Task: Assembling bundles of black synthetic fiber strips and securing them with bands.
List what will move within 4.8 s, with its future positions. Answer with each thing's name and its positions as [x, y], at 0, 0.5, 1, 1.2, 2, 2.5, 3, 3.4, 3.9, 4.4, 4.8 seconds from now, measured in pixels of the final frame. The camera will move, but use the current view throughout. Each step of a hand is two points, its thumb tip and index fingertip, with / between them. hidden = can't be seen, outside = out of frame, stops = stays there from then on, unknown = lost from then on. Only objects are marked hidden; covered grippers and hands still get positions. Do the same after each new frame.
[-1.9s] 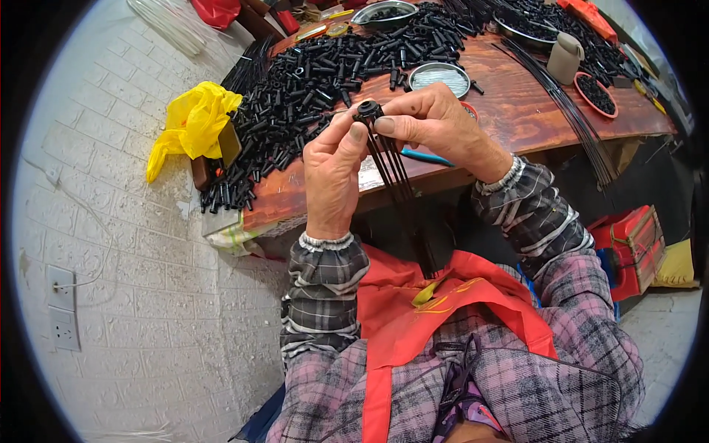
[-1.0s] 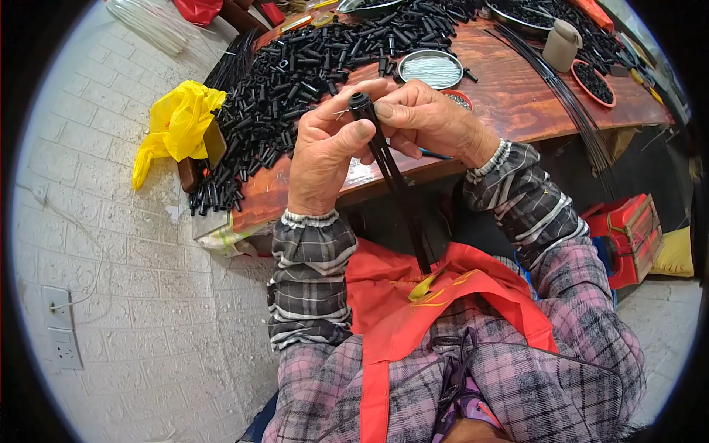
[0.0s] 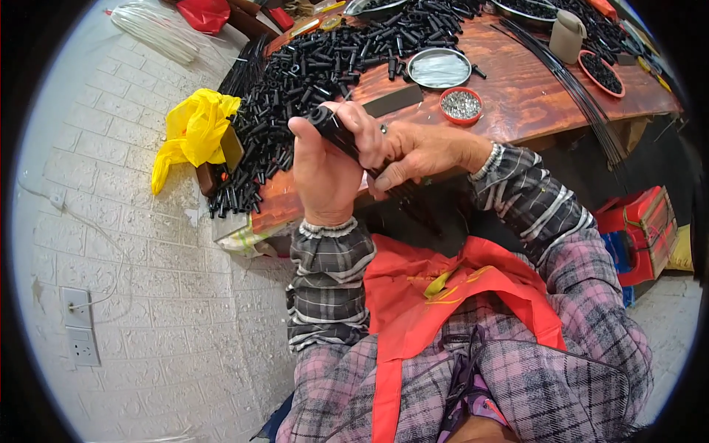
black rib bundle with round plastic hub: [374, 168] [384, 195] [362, 217] [359, 223] [370, 233] [384, 239] [380, 248] [372, 247] [374, 244] [381, 238] [373, 236]
blue-handled pliers: [413, 144] [408, 142] [404, 140] [406, 136] [387, 194] [424, 212] [421, 221] [405, 211] [409, 208] [422, 218] [396, 199]
left hand: [290, 135]/[364, 136] [336, 170]/[375, 171] [323, 214]/[352, 198] [324, 225]/[348, 213] [308, 220]/[363, 192] [398, 234]/[388, 204] [411, 259]/[379, 205] [398, 252]/[376, 209] [396, 246]/[379, 207] [347, 226]/[388, 206] [305, 214]/[374, 201]
right hand: [394, 194]/[397, 194] [390, 174]/[385, 150] [431, 185]/[421, 145] [435, 180]/[426, 142] [425, 194]/[388, 174] [461, 241]/[432, 223] [448, 243]/[447, 232] [443, 207]/[422, 183] [452, 205]/[429, 181] [468, 238]/[454, 222] [438, 208]/[406, 180]

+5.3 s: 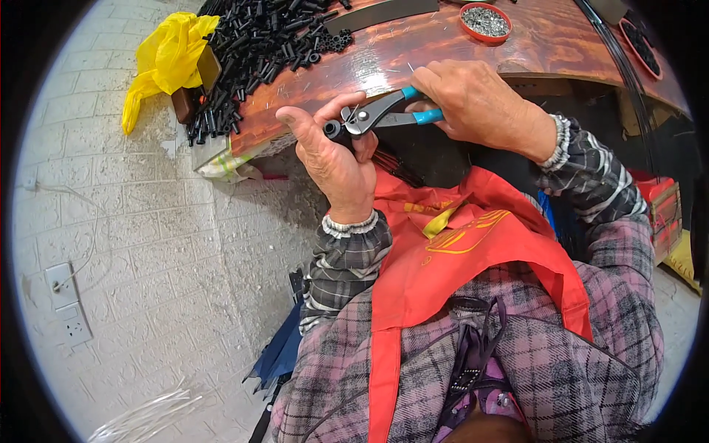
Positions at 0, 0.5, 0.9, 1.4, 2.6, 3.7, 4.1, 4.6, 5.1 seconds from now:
black rib bundle with round plastic hub: [371, 153] [372, 143] [403, 132] [395, 130] [419, 143] [416, 140] [397, 153] [390, 153] [387, 158]
blue-handled pliers: [397, 109] outside outside outside [453, 35] [445, 57] [417, 60] [412, 112] [409, 110]
left hand: [281, 129]/[367, 110] [283, 135]/[346, 118] [360, 130]/[385, 122] [379, 122]/[393, 109] [398, 124]/[401, 83] [387, 113]/[395, 74] [312, 119]/[387, 87] [309, 123]/[388, 109] unknown
right hand: [434, 114]/[431, 93] [477, 37]/[484, 24] [486, 22]/[486, 17] [494, 22]/[490, 15] [418, 100]/[416, 90] [415, 100]/[419, 98] [410, 106]/[427, 112] [460, 125]/[454, 101] [453, 106]/[444, 84]

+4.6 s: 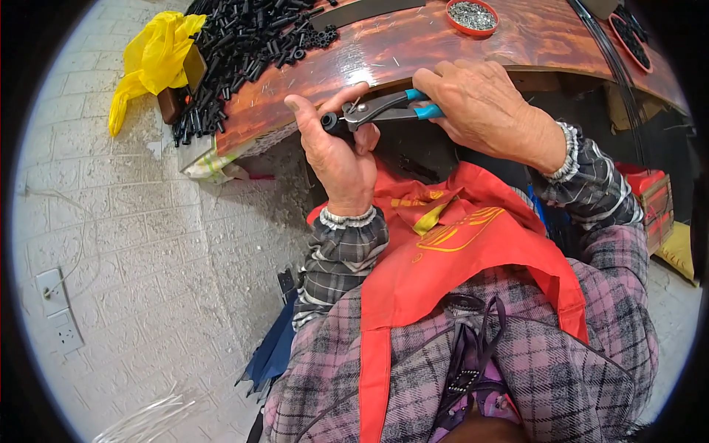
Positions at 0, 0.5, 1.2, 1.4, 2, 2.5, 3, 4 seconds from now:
black rib bundle with round plastic hub: [374, 148] [372, 153] [368, 159] [370, 156] [201, 186] hidden hidden hidden
blue-handled pliers: [397, 106] [393, 104] [395, 116] [395, 112] [415, 41] [410, 46] stops
bundle of loose black ribs: [612, 58] [612, 58] [612, 58] [612, 58] [612, 58] [612, 58] [611, 29] [602, 33]
right hand: [446, 119]/[439, 95] [438, 100]/[429, 78] [445, 124]/[451, 108] [442, 115]/[451, 103] [437, 67]/[444, 60] [534, 48]/[542, 47] [601, 59]/[615, 63] [609, 84]/[606, 73]

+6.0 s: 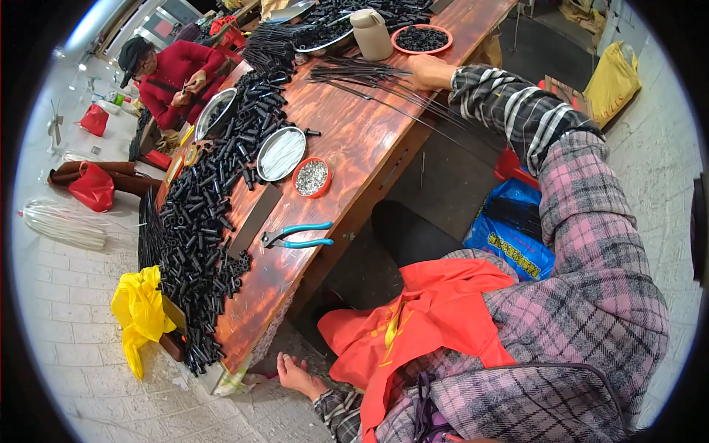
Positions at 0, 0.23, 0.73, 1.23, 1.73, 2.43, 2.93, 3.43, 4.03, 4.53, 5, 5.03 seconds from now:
bundle of loose black ribs: [404, 78] [405, 78] [399, 44] [360, 9] [272, 45] [187, 255] [194, 267] [200, 267] [202, 269] [211, 275] [232, 310] [229, 313]
left hand: [292, 367]/[287, 362] [294, 369]/[290, 364] [292, 366]/[288, 360] [267, 361]/[263, 355] [276, 301]/[277, 288] [227, 230]/[224, 213] [225, 250]/[210, 221] [215, 250]/[209, 219] [219, 254]/[215, 221] [212, 264]/[210, 234] [181, 318]/[182, 276] [176, 323]/[179, 281]
right hand: [426, 93]/[428, 89] [435, 99]/[436, 89] [421, 66]/[429, 74] outside [294, 74]/[305, 91] [303, 210]/[274, 197] [298, 266]/[313, 279] [282, 255]/[307, 253] [280, 273]/[290, 271] [271, 251]/[281, 249] [344, 231]/[346, 227] [363, 200]/[365, 195]

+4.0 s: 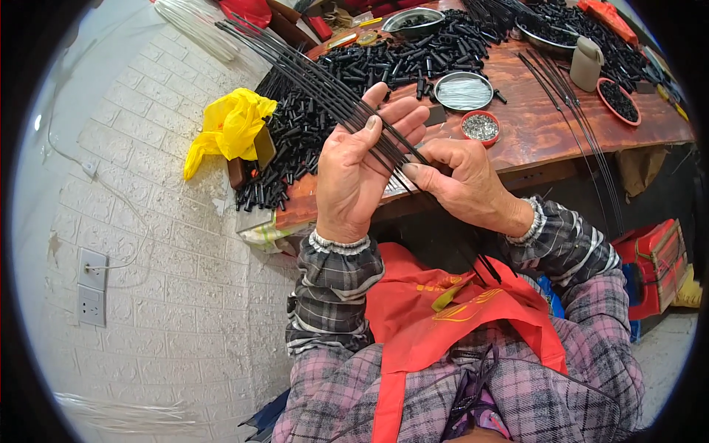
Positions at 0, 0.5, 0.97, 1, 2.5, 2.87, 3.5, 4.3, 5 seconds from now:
bundle of loose black ribs: [366, 124] [369, 134] [350, 177] [345, 177] [382, 129] [382, 144] [367, 136] [368, 169] [405, 171]
left hand: [382, 126]/[392, 99] [366, 128]/[381, 105] [300, 150]/[328, 119] [292, 152]/[322, 121] [385, 120]/[403, 104] [385, 125]/[398, 109] [350, 97]/[364, 85] [398, 211]/[404, 198] [348, 114]/[363, 102]
right hand: [418, 179]/[424, 184] [424, 157]/[431, 162] [483, 191]/[484, 189] [510, 181]/[513, 179] [432, 160]/[442, 163] [421, 197]/[422, 203] [404, 202]/[406, 209] [426, 245]/[431, 240] [443, 255]/[449, 248]

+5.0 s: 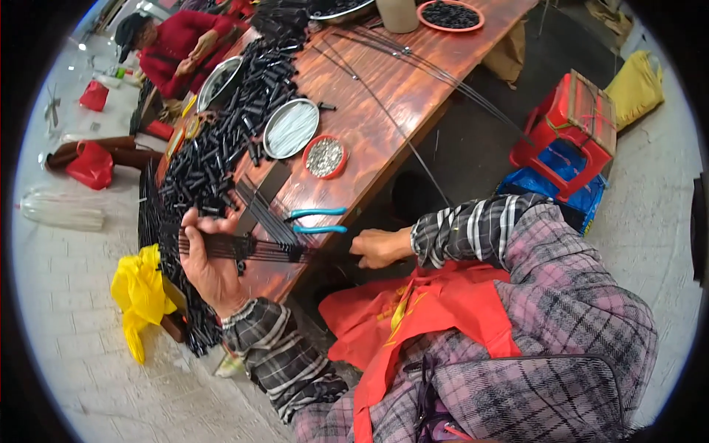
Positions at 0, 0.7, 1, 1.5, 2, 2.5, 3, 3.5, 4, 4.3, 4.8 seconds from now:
blue-handled pliers: [312, 220] [312, 220] [297, 220] [319, 199] [314, 205] stops
bundle of loose black ribs: [277, 251] [256, 250] [258, 252] [265, 251] [255, 259] [259, 256] [266, 254] [266, 249] [266, 247] [270, 244] [269, 239]
thin silver wire: hidden hidden hidden hidden hidden [228, 194] [209, 208] [210, 207] [203, 213] [204, 212] [205, 203]
left hand: [195, 242]/[199, 220] [201, 235]/[211, 220] [203, 231]/[216, 212] [238, 233]/[251, 216] [233, 236]/[239, 212] [222, 225]/[234, 204] [227, 222]/[241, 204] [236, 216]/[247, 195] [244, 211]/[248, 192] [250, 209]/[256, 194] [250, 201]/[259, 189]
right hand: [372, 281]/[372, 270] [453, 164]/[451, 159] [340, 221]/[343, 205] [347, 193]/[354, 178] [308, 119]/[306, 121] [251, 165]/[237, 172] [250, 184]/[221, 205] [245, 187]/[224, 211] [219, 180]/[210, 183] [210, 178]/[202, 188] [215, 169]/[202, 180]

